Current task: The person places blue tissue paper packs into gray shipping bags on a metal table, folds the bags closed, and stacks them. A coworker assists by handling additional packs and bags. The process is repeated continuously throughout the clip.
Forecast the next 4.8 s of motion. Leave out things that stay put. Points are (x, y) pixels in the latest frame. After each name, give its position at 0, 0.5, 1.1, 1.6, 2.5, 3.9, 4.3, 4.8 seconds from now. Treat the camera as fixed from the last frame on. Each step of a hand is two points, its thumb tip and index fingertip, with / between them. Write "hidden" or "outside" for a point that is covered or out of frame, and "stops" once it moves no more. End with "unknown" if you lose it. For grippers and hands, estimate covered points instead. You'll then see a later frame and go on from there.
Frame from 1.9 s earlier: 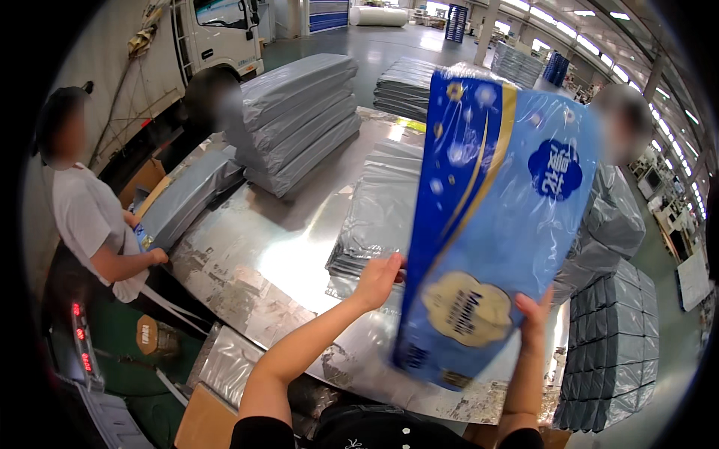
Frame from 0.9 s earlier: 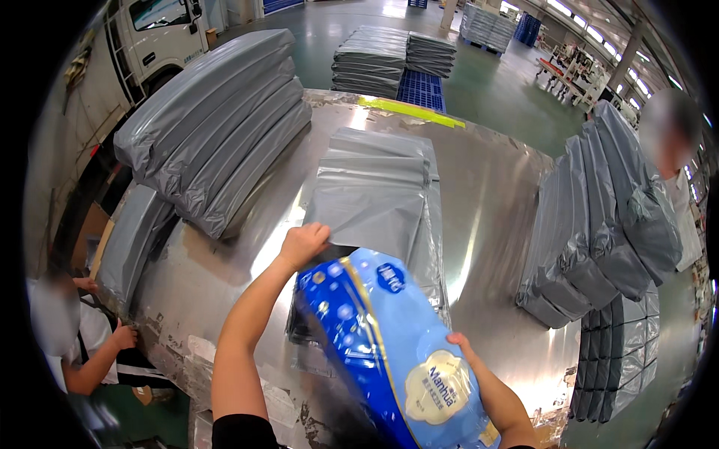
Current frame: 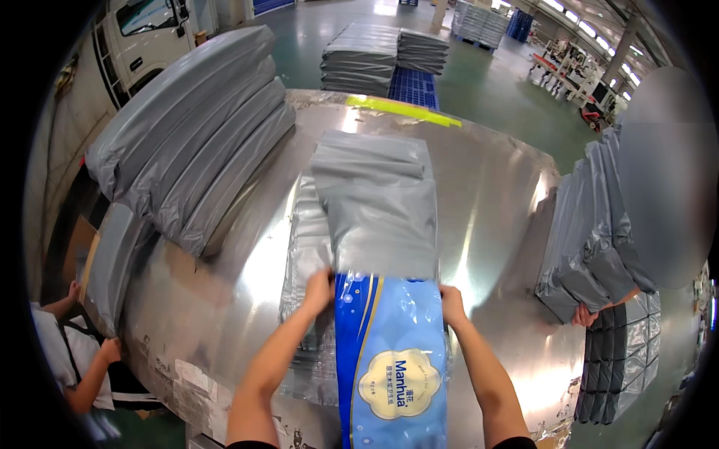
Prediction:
gray shipping bag: (380, 219) (390, 357) (419, 344) (414, 352) (404, 349) (418, 350) (411, 329) (433, 321)
left hand: (330, 280)/(330, 277) outside outside outside outside (343, 439)/(339, 435) (337, 415)/(339, 415) (368, 394)/(383, 383)
right hand: (434, 296)/(432, 292) outside outside/(407, 445) outside outside (449, 446)/(453, 439) (450, 404)/(447, 399) (488, 383)/(468, 373)

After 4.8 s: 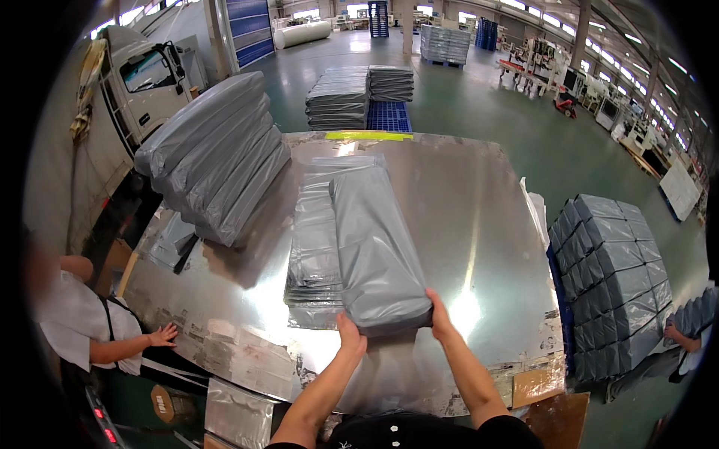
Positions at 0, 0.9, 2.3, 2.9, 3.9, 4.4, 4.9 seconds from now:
gray shipping bag: (376, 245) (491, 227) hidden hidden (500, 230) stops
blue tissue paper pack: hidden hidden hidden hidden outside (254, 377) (438, 238)
left hand: (345, 310)/(356, 303) (348, 384)/(349, 388) (290, 420)/(295, 420) (224, 447)/(227, 445) (203, 435)/(198, 437) (201, 366)/(204, 383) (346, 267)/(358, 291)
right hand: (430, 291)/(419, 292) (451, 279)/(459, 260) (395, 329)/(399, 314) (393, 334)/(397, 319) outside (286, 399)/(311, 363) (435, 369)/(503, 299)

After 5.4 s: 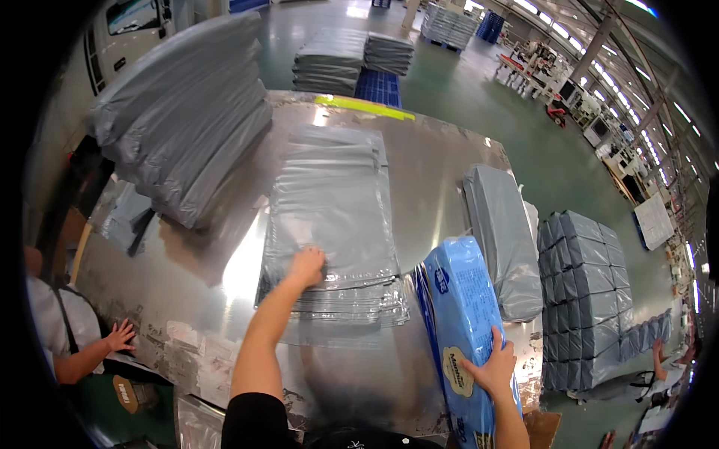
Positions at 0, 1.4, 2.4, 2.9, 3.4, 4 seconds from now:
blue tissue paper pack: (466, 337) (362, 297) (363, 376) hidden hidden hidden
gray shipping bag: (331, 219) (331, 179) (354, 275) (380, 310) (378, 316) (353, 320)
left hand: (317, 266)/(318, 258) (291, 238)/(285, 228) (310, 373)/(309, 370) (329, 388)/(326, 390) (349, 413)/(341, 416) (325, 410)/(321, 404)
right hand: (466, 364)/(500, 329) (382, 231)/(387, 221) (413, 355)/(415, 356) (436, 373)/(440, 372) (367, 372)/(364, 360) (329, 401)/(326, 394)

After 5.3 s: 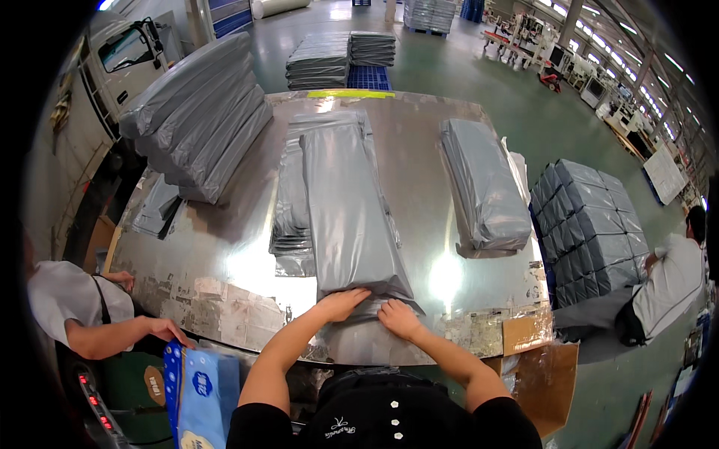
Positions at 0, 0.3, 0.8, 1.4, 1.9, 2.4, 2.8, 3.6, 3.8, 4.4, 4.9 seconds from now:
gray shipping bag: (351, 211) (346, 204) (346, 205) (344, 202) (472, 151) (493, 168) stops
blue tissue paper pack: hidden hidden hidden hidden hidden hidden hidden hidden hidden outside (209, 433)
left hand: (356, 306)/(368, 293) (335, 307)/(339, 295) (314, 294)/(311, 295) (306, 259)/(310, 254) (435, 200)/(437, 195) (488, 217)/(485, 212) (408, 290)/(406, 297) (287, 406)/(292, 403) (248, 439)/(252, 435) unknown
right hand: (385, 320)/(385, 315) (382, 281)/(379, 274) (420, 285)/(421, 281) (389, 240)/(382, 240) (534, 219)/(529, 210) (544, 221)/(536, 220) (468, 276)/(471, 277) (335, 339)/(343, 332) (336, 336)/(344, 327) (339, 339)/(347, 332) (352, 341)/(355, 341)

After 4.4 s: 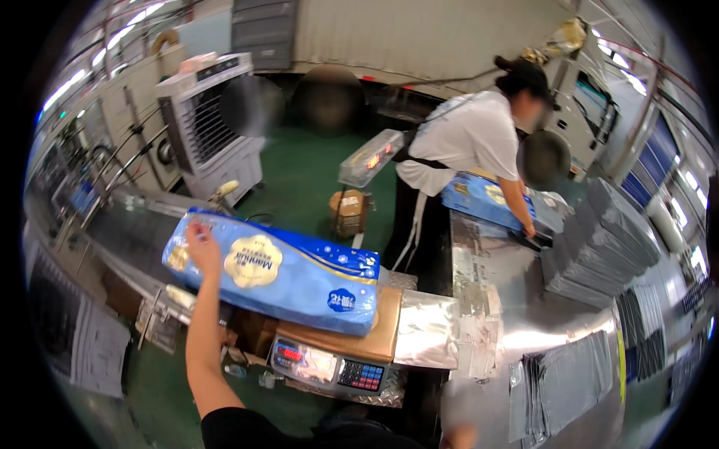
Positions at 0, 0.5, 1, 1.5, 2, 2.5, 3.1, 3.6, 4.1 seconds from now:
blue tissue paper pack: (275, 269) (370, 291) (552, 372) (547, 419) outside (543, 424) (574, 405) (539, 422) hidden
gray shipping bag: (575, 379) (575, 379) (575, 379) (575, 379) (573, 385) (581, 382) (590, 374) (574, 396) (552, 420)
left hand: (204, 226)/(197, 221) (211, 230)/(221, 240) (437, 369)/(436, 367) (491, 427)/(482, 420) (552, 393)/(559, 390) (573, 371)/(572, 368) (572, 375)/(577, 369) (524, 392)/(524, 392) (494, 401)/(488, 403)
right hand: (461, 424)/(461, 428) (444, 429)/(443, 431) (474, 423)/(465, 425) (530, 426)/(537, 420) outside outside (556, 438)/(561, 440) outside/(526, 448) outside

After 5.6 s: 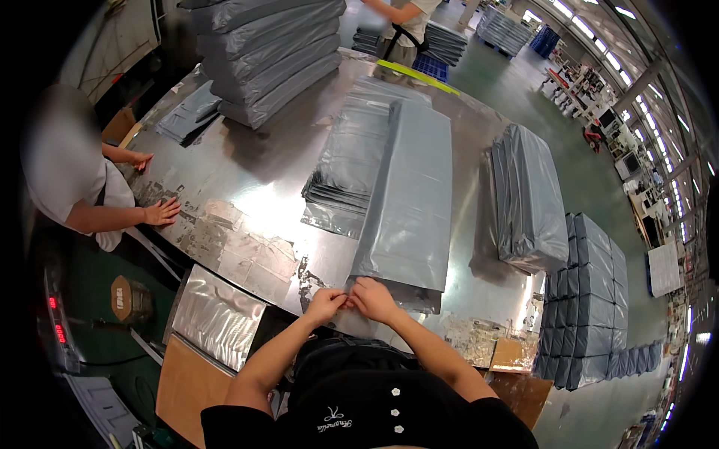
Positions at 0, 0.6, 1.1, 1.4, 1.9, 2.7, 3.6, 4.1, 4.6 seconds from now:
gray shipping bag: (410, 196) (417, 196) (414, 189) (415, 185) (403, 188) (550, 178) (550, 169) stops
filled gray shipping bag: (196, 99) (196, 99) (196, 99) (196, 99) (196, 99) (196, 99) (196, 99) (325, 82) (338, 96)
left hand: (345, 297)/(350, 300) (393, 285)/(402, 281) (350, 272)/(357, 261) (350, 263)/(353, 258) (357, 234)/(358, 234) (549, 214)/(532, 195) (340, 163)/(311, 155) (303, 104)/(271, 80) (347, 157)/(364, 147)
right hand: (355, 299)/(357, 295) (488, 363)/(490, 355) (439, 295)/(437, 285) (448, 284)/(447, 279) (439, 259)/(435, 259) (596, 255)/(590, 237) (536, 261)/(528, 252) (501, 272)/(500, 274) (408, 173)/(401, 174)

